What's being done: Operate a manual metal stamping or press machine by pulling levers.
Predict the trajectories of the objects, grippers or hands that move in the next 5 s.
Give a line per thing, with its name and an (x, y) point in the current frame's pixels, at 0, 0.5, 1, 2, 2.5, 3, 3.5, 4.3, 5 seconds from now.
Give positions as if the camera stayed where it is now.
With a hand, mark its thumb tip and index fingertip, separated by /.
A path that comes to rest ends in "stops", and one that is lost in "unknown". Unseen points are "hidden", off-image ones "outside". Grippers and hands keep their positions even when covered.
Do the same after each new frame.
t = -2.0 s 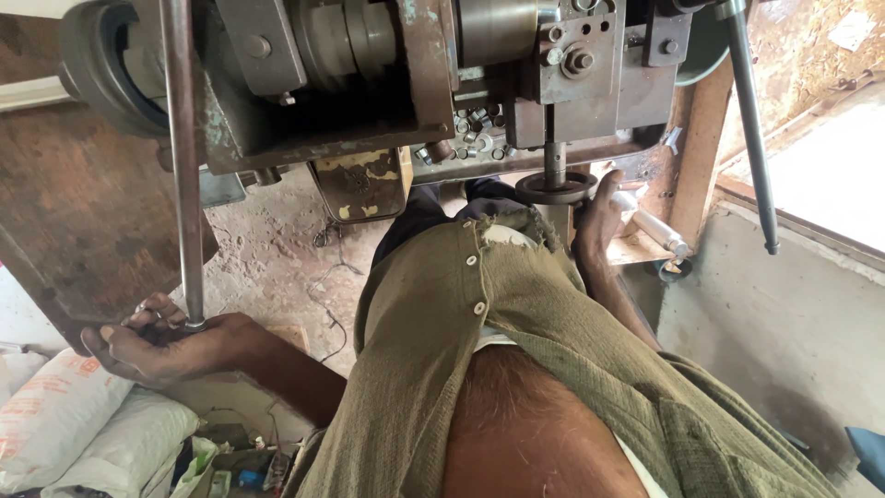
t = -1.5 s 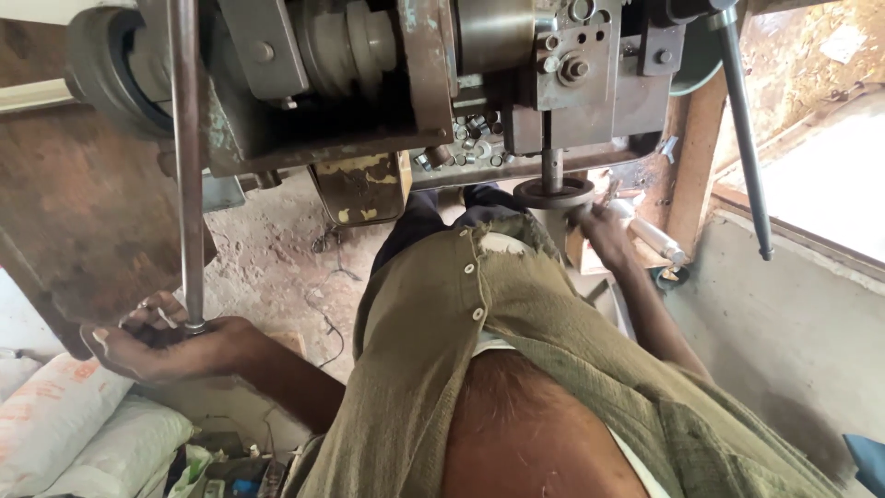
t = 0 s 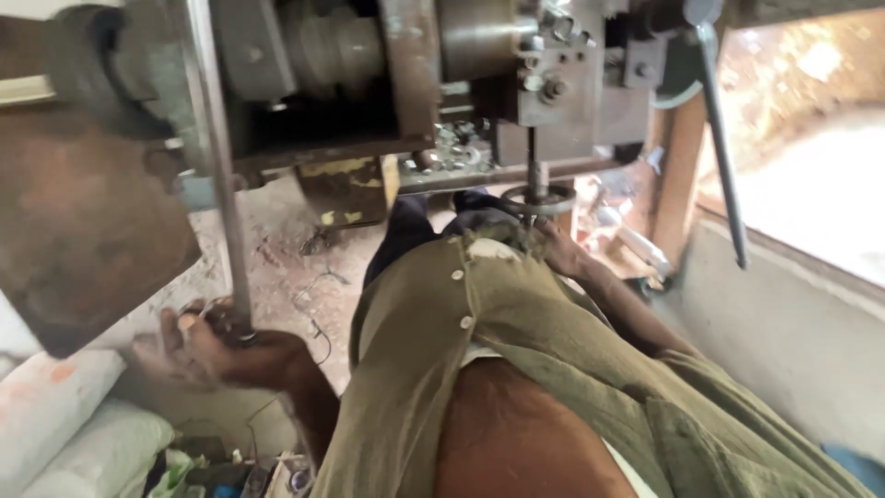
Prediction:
long steel lever: (221, 169) (227, 171) (200, 171) (185, 161) (189, 164) (187, 168) (184, 170) (182, 167) (188, 172)
left hand: (214, 319)/(192, 320) (206, 302)/(186, 309) (151, 344)/(112, 325) (147, 310)/(107, 328) (109, 348)/(103, 323) (114, 353)/(96, 330) (106, 351)/(94, 323) (101, 344)/(85, 319) (119, 355)/(92, 318)
right hand: (527, 231)/(521, 224) (508, 225)/(494, 208) (532, 225)/(523, 222) (512, 222)/(508, 206) (537, 219)/(527, 213) (612, 194)/(575, 213) (614, 190)/(581, 221) (609, 188)/(573, 204) (524, 215)/(513, 207)

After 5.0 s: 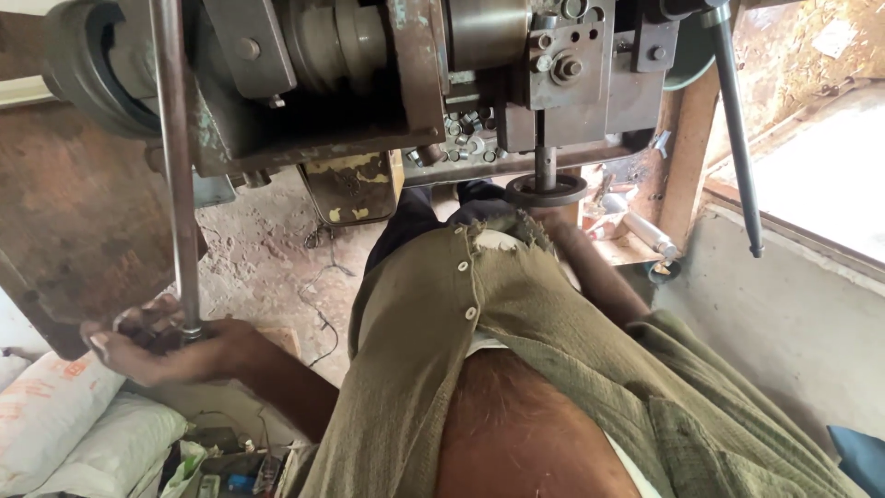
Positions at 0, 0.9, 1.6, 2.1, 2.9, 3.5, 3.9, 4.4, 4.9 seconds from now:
long steel lever: (178, 169) (171, 170) (171, 170) (173, 167) (155, 165) (186, 161) stops
left hand: (116, 356)/(88, 319) (144, 315)/(95, 340) (113, 352)/(93, 326) (138, 314)/(92, 332) (88, 352)/(63, 327) (156, 305)/(113, 326) (119, 347)/(105, 321) (113, 346)/(95, 318) (156, 311)/(113, 332)
right hand: (525, 205)/(514, 196) (562, 203)/(550, 198) (615, 178)/(568, 187) (548, 189)/(544, 191) (549, 209)/(550, 199) (613, 182)/(586, 191) (620, 178)/(574, 193) (517, 206)/(516, 195) (516, 211)/(516, 193)

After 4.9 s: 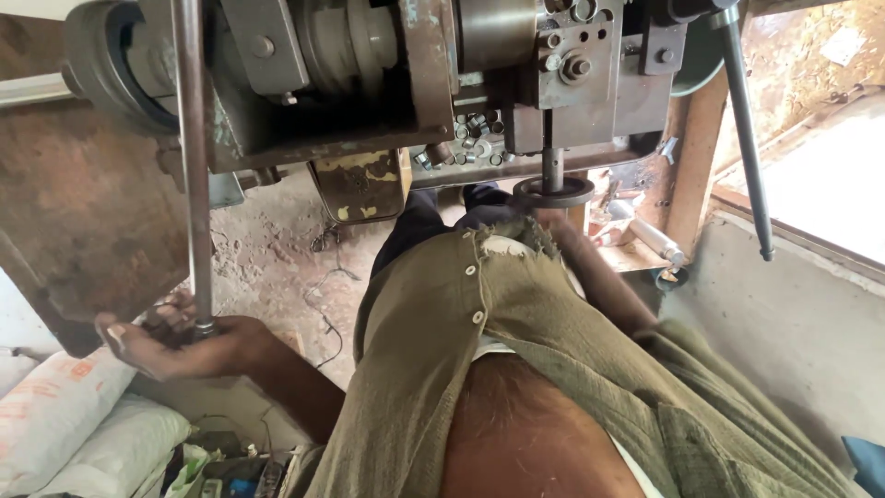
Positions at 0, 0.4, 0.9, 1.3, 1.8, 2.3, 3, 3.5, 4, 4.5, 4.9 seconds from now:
long steel lever: (195, 166) (175, 163) (183, 166) (181, 166) (179, 160) (190, 163) (178, 164) (181, 167) (175, 152) (177, 154) (195, 159)
left hand: (165, 309)/(122, 330) (96, 343)/(67, 321) (105, 341)/(85, 320) (107, 336)/(83, 319) (109, 337)/(85, 316) (166, 318)/(123, 327) (101, 336)/(78, 318) (108, 342)/(93, 312) (117, 347)/(101, 317) (111, 342)/(89, 316) (166, 319)/(131, 320)
right hand: (522, 214)/(521, 196) (549, 211)/(544, 197) (577, 197)/(556, 214) (621, 180)/(578, 200) (528, 203)/(527, 204) (536, 209)/(527, 211) (557, 193)/(531, 195) (617, 180)/(572, 189) (617, 180)/(581, 209) (571, 212)/(564, 214) (542, 204)/(531, 197)

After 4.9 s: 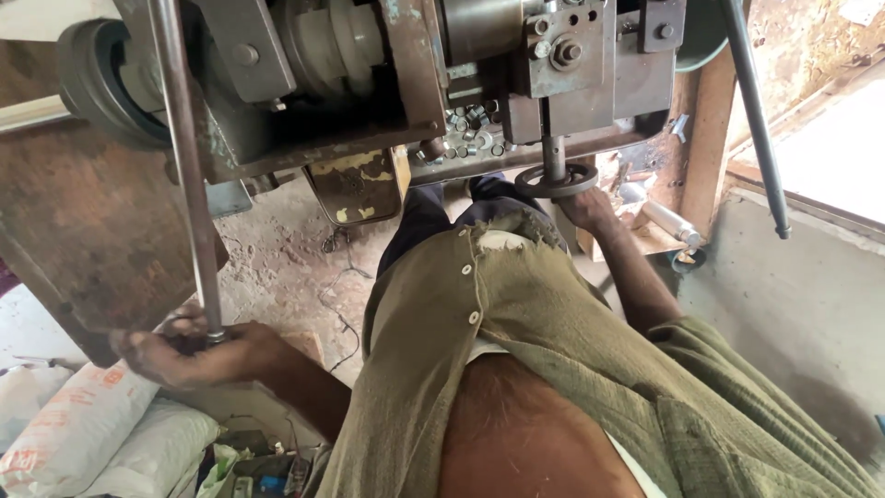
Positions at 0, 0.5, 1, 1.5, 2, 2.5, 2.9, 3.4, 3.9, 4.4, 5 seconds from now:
left hand: (172, 329)/(138, 332) (119, 351)/(101, 326) (133, 356)/(127, 318) (126, 351)/(107, 327) (140, 350)/(124, 324) (169, 332)/(138, 338) (158, 341)/(125, 333) (155, 334)/(124, 334) (130, 351)/(120, 326) (163, 321)/(127, 333) (180, 316)/(145, 338)
right hand: (547, 192)/(536, 186) (534, 196)/(538, 179) (625, 163)/(578, 175) (625, 162)/(587, 193) (542, 184)/(545, 191) (538, 192)/(524, 187) (572, 193)/(567, 182) (616, 166)/(576, 173) (624, 161)/(578, 182) (529, 187)/(539, 177) (543, 186)/(533, 177)

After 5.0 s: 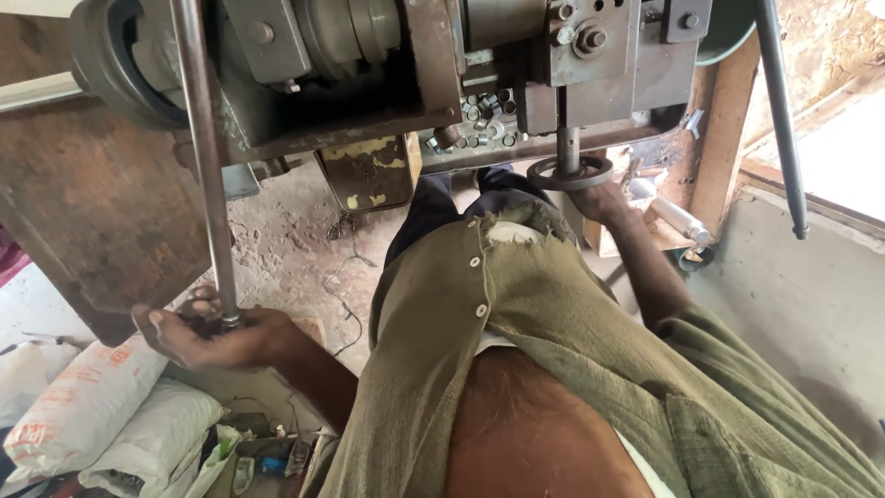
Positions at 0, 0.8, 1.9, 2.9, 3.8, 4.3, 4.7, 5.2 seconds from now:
long steel lever: (209, 160) (198, 165) (196, 162) (190, 163) (197, 165) stops
left hand: (189, 298)/(154, 318) (155, 336)/(138, 310) (172, 302)/(140, 312) (129, 330)/(113, 305) (161, 325)/(137, 307) (151, 328)/(134, 304) (183, 299)/(147, 314) (140, 336)/(129, 305)
right hand: (557, 177)/(547, 168) (584, 183)/(563, 197) (538, 180)/(542, 183) (575, 192)/(579, 189) (643, 155)/(593, 168) (586, 169)/(575, 176) (596, 194)/(585, 192) (542, 194)/(534, 180)

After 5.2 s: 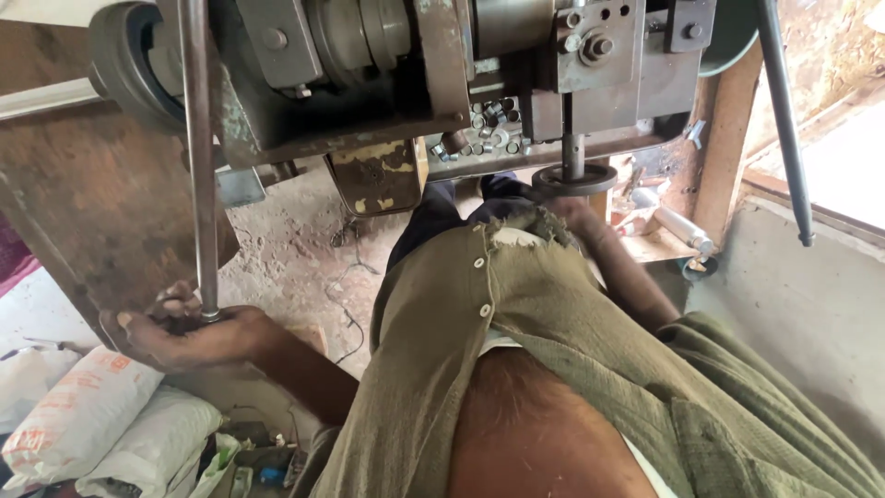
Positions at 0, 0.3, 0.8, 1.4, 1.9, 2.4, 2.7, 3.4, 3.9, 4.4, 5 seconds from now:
left hand: (138, 330)/(127, 299) (164, 303)/(132, 305) (165, 320)/(140, 304) (164, 319)/(138, 303) (167, 306)/(137, 306) (161, 314)/(142, 294) (163, 301)/(135, 310) (158, 314)/(134, 306) (163, 315)/(135, 312) (163, 320)/(138, 305) (162, 290)/(121, 304)
right hand: (542, 197)/(534, 184) (582, 178)/(576, 177) (637, 161)/(594, 167) (646, 161)/(593, 176) (569, 174)/(562, 190) (559, 183)/(541, 176) (584, 197)/(582, 185) (640, 163)/(592, 178) (638, 159)/(593, 185) (593, 177)/(579, 185) (552, 190)/(545, 177)

